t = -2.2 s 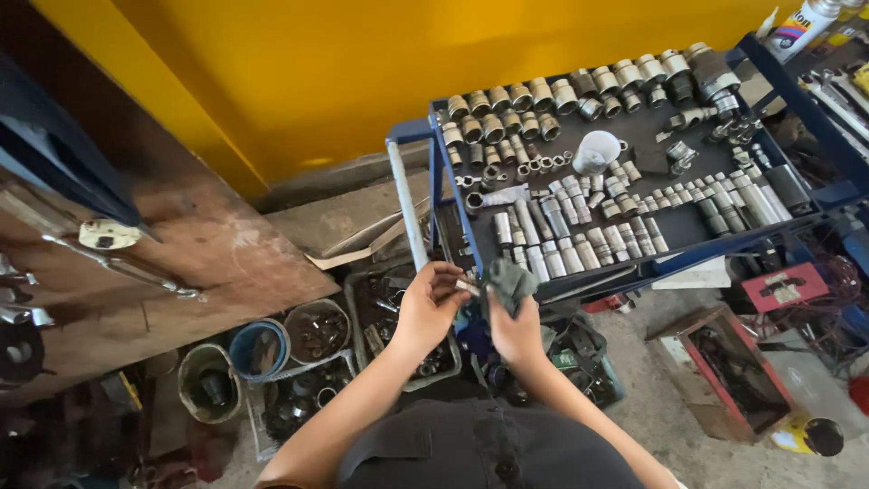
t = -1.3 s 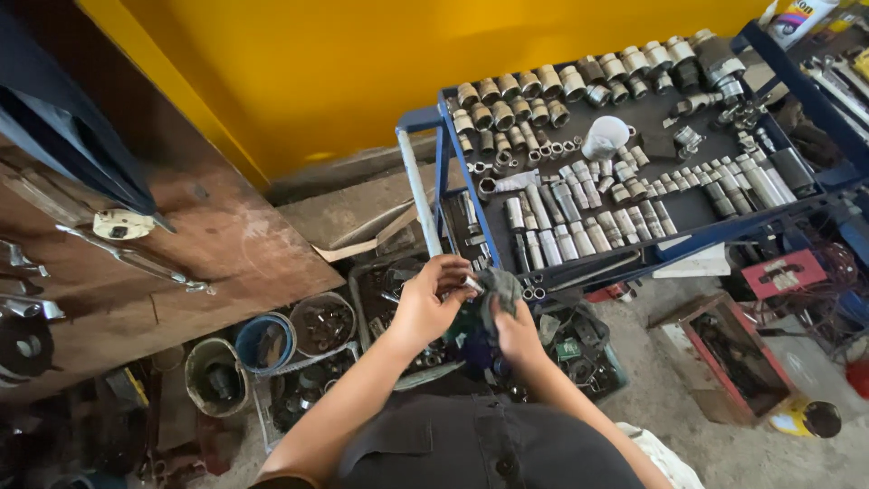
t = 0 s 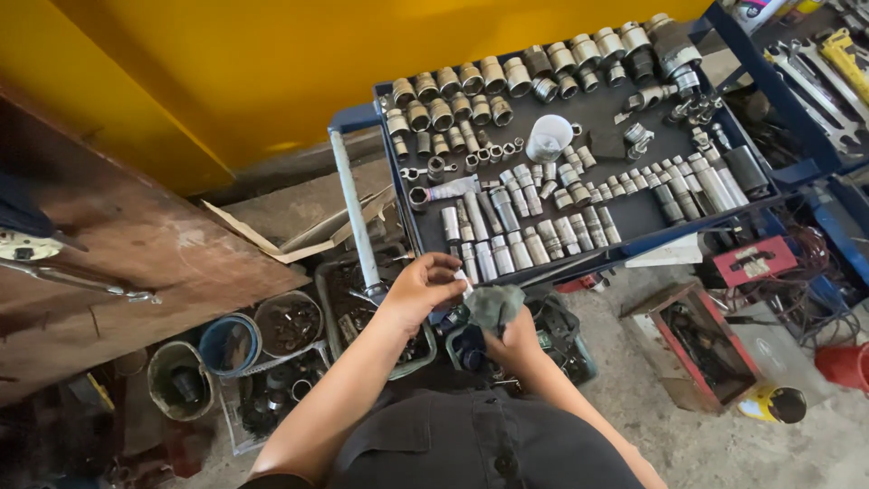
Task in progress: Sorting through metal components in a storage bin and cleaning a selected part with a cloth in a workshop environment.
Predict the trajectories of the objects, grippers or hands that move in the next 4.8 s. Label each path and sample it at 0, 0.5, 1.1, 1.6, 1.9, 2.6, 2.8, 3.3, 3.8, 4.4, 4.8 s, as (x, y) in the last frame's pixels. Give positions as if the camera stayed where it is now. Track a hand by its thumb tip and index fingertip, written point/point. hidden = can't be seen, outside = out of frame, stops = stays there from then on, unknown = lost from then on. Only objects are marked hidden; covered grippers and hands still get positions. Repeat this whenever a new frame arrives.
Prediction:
green and purple rag: (492, 310) (482, 320) (484, 312) (509, 300) (509, 301) (507, 301) (507, 301) (504, 299) (501, 296) (487, 297) (482, 324)
slim chrome deep socket: (463, 281) (488, 274) (474, 269) hidden hidden hidden hidden hidden (431, 261) stops
dark deep socket: (455, 253) (455, 253) (455, 253) (455, 253) (455, 253) (455, 253) (455, 253) (454, 256) (459, 256) (459, 269) (467, 292)
left hand: (463, 282)/(459, 266) (470, 287)/(469, 258) (458, 270)/(452, 246) (434, 257)/(419, 245) (433, 254)/(417, 248) (438, 270)/(434, 250) (437, 270)/(433, 250) (460, 273)/(449, 246) (451, 254)/(437, 226) (459, 283)/(459, 254) (464, 308)/(477, 270)
right hand: (486, 322)/(481, 297) (502, 297)/(487, 289) (492, 304)/(489, 304) (516, 290)/(513, 285) (513, 291)/(513, 287) (513, 290)/(512, 284) (511, 290)/(511, 282) (509, 290)/(508, 284) (510, 284)/(505, 278) (493, 292)/(492, 277) (487, 318)/(479, 297)

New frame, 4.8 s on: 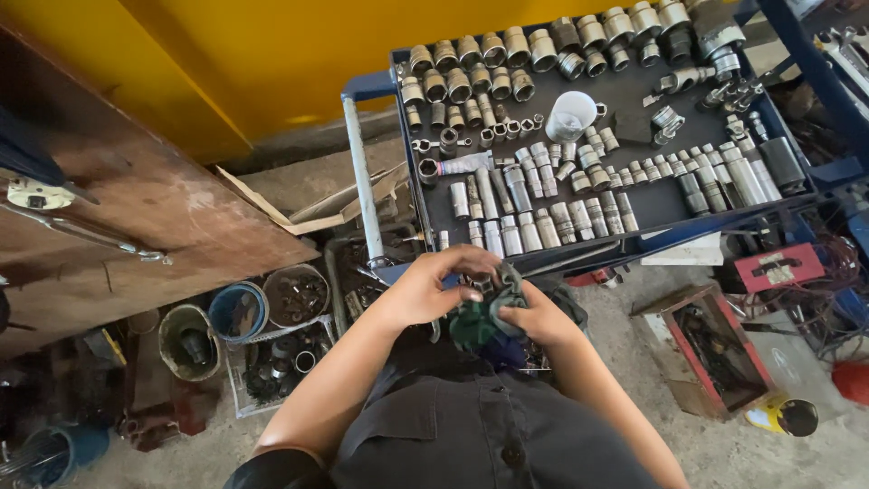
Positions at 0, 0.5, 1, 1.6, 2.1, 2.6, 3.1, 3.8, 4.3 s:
green and purple rag: (492, 315) (494, 281) (488, 280) (497, 288) (474, 317) (497, 284) (475, 313) (502, 286) (481, 315)
dark deep socket: (483, 283) (469, 251) (461, 251) (463, 259) (462, 268) (457, 256) (462, 266) (457, 253) (470, 261)
left hand: (476, 297)/(493, 260) (467, 265)/(460, 236) (453, 256)/(453, 229) (455, 265)/(458, 230) (452, 273)/(458, 235) (451, 259)/(441, 233) (450, 269)/(449, 232) (457, 257)/(439, 237) (458, 262)/(459, 227)
right hand: (498, 309)/(491, 286) (491, 282)/(492, 268) (483, 284)/(482, 274) (474, 298)/(481, 286) (484, 296)/(480, 281) (476, 291)/(480, 281) (483, 293)/(483, 272) (481, 290)/(482, 280) (489, 287)/(484, 272)

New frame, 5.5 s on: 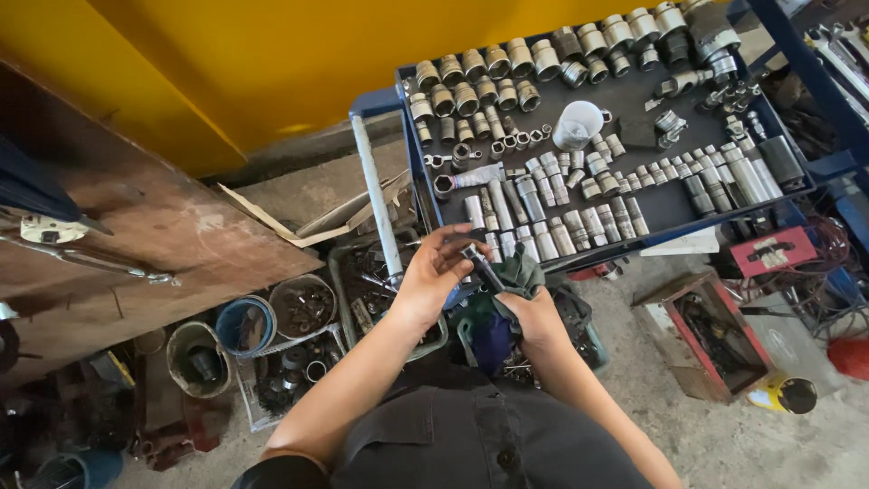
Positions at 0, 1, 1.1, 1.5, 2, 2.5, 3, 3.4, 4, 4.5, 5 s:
green and purple rag: (502, 299) (514, 293) (513, 294) (513, 295) (520, 299) (540, 301) (548, 300) stops
dark deep socket: (483, 268) (485, 265) (485, 265) (455, 242) (452, 244) (451, 251) (451, 257) stops
left hand: (470, 266)/(469, 230) (473, 259)/(471, 228) (473, 258)/(470, 227) (441, 231)/(428, 216) (461, 237)/(441, 209) (461, 242)/(443, 221) (461, 241)/(444, 230) (454, 239)/(447, 223) (474, 249)/(463, 233) (481, 249)/(470, 228) (477, 244)/(461, 233)
right hand: (499, 295)/(496, 279) (506, 289)/(509, 273) (506, 290)/(506, 272) (514, 286)/(513, 275) (552, 303)/(524, 265) (558, 295)/(547, 275) (564, 281)/(546, 278) (566, 273)/(554, 268) (561, 277)/(552, 272) stops

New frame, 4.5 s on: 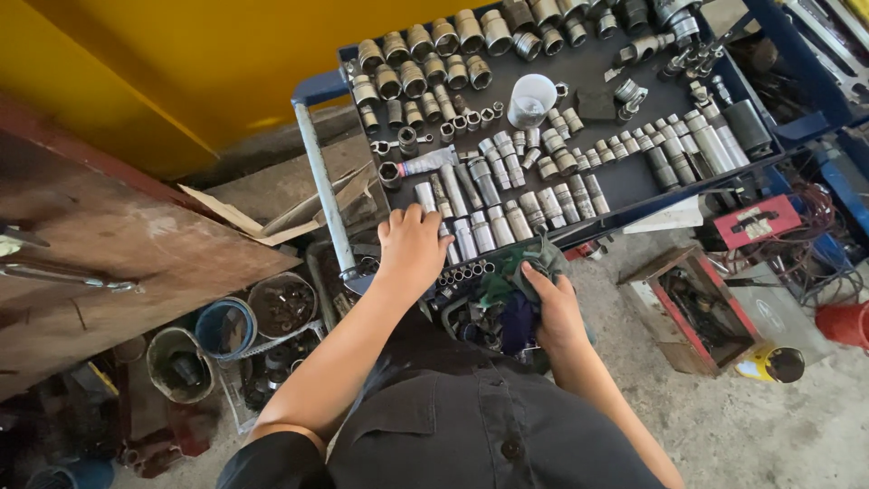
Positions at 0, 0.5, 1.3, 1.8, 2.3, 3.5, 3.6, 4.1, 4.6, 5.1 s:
green and purple rag: (521, 285) (521, 285) (514, 291) (520, 289) (515, 285) (463, 276) (468, 279) (457, 281) (414, 290) (426, 279)
wide chrome socket: (425, 197) (425, 197) (425, 197) (432, 207) (452, 231) (373, 308) (372, 309) (337, 307) hidden hidden
left hand: (449, 241)/(437, 220) (445, 236)/(429, 226) (425, 233)/(410, 192) (427, 230)/(415, 198) (449, 268)/(437, 212) (421, 319)/(419, 258) (419, 319)/(412, 254) (408, 318)/(375, 234) (404, 298)/(410, 250) (426, 299)/(423, 263)
right hand: (528, 264)/(523, 262) (527, 268)/(522, 263) (522, 270)/(515, 268) (529, 271)/(521, 270) (559, 263)/(521, 249) (431, 289)/(440, 259) (446, 274)/(447, 255) (508, 256)/(455, 241) (404, 324)/(407, 259) (418, 309)/(421, 279)

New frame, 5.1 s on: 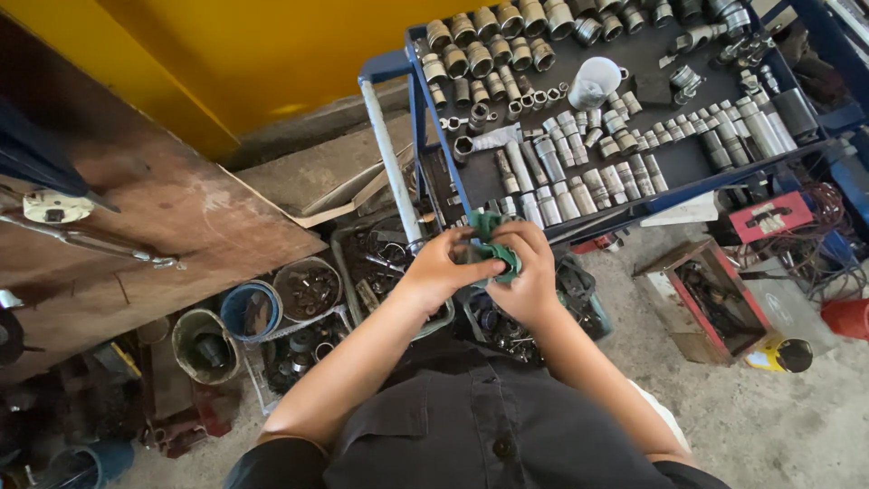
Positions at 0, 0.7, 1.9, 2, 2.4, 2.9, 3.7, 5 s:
green and purple rag: (494, 250) (488, 256) (496, 251) (493, 248) (465, 254) (473, 261) (462, 261) (493, 262)
wide chrome socket: hidden hidden hidden hidden (496, 254) hidden hidden (536, 276)
left hand: (496, 268)/(485, 236) (492, 281)/(483, 224) (476, 334)/(483, 285) (467, 310)/(481, 280) (434, 267)/(431, 247) (457, 285)/(466, 259) (462, 295)/(469, 279) (406, 269)/(409, 267)
right hand: (486, 279)/(493, 249) (481, 283)/(488, 258) (547, 239)/(526, 237) (540, 254)/(529, 267) (464, 272)/(473, 230) (458, 278)/(459, 237) (467, 280)/(467, 255) (517, 285)/(524, 260)

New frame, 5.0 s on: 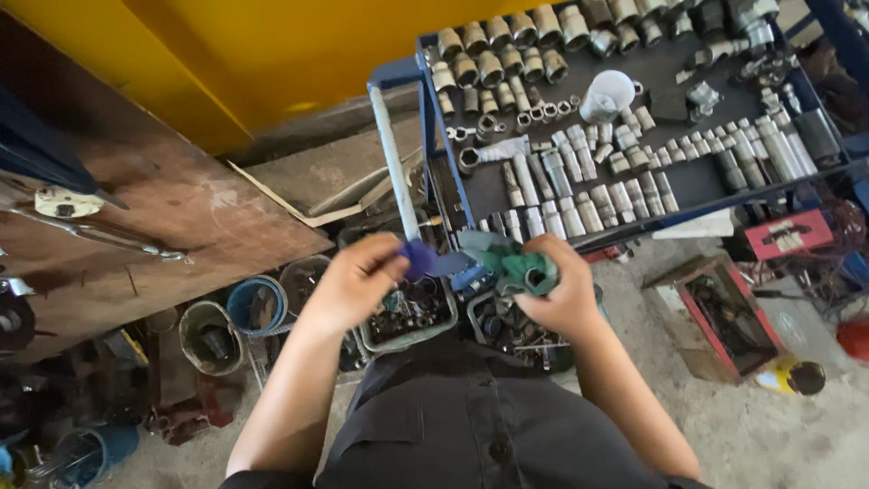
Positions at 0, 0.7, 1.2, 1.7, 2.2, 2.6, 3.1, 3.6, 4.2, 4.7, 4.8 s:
green and purple rag: (494, 262) (536, 254) (549, 240) (540, 215) (542, 228) (568, 235) (560, 262) (592, 244) (684, 311) (704, 306) (701, 306)
wide chrome socket: (538, 277) hidden hidden hidden (520, 219) (502, 220) (524, 263) (510, 207) (497, 180) hidden hidden
left hand: (406, 266)/(410, 264) (487, 247)/(492, 235) (544, 269)/(542, 226) (545, 242)/(540, 190) (519, 209)/(521, 198) (494, 206)/(505, 199) (527, 246)/(539, 258) (505, 193)/(519, 190) (505, 182)/(503, 164) (519, 195)/(490, 164) (520, 195)/(491, 162)
right hand: (518, 286)/(526, 261) (557, 267)/(554, 235) (569, 225)/(552, 218) (538, 215)/(535, 207) (566, 215)/(555, 198) (597, 214)/(589, 201) (563, 270)/(556, 247) (598, 248)/(605, 225) (747, 328)/(704, 296) (757, 325)/(727, 295) (751, 319)/(721, 296)

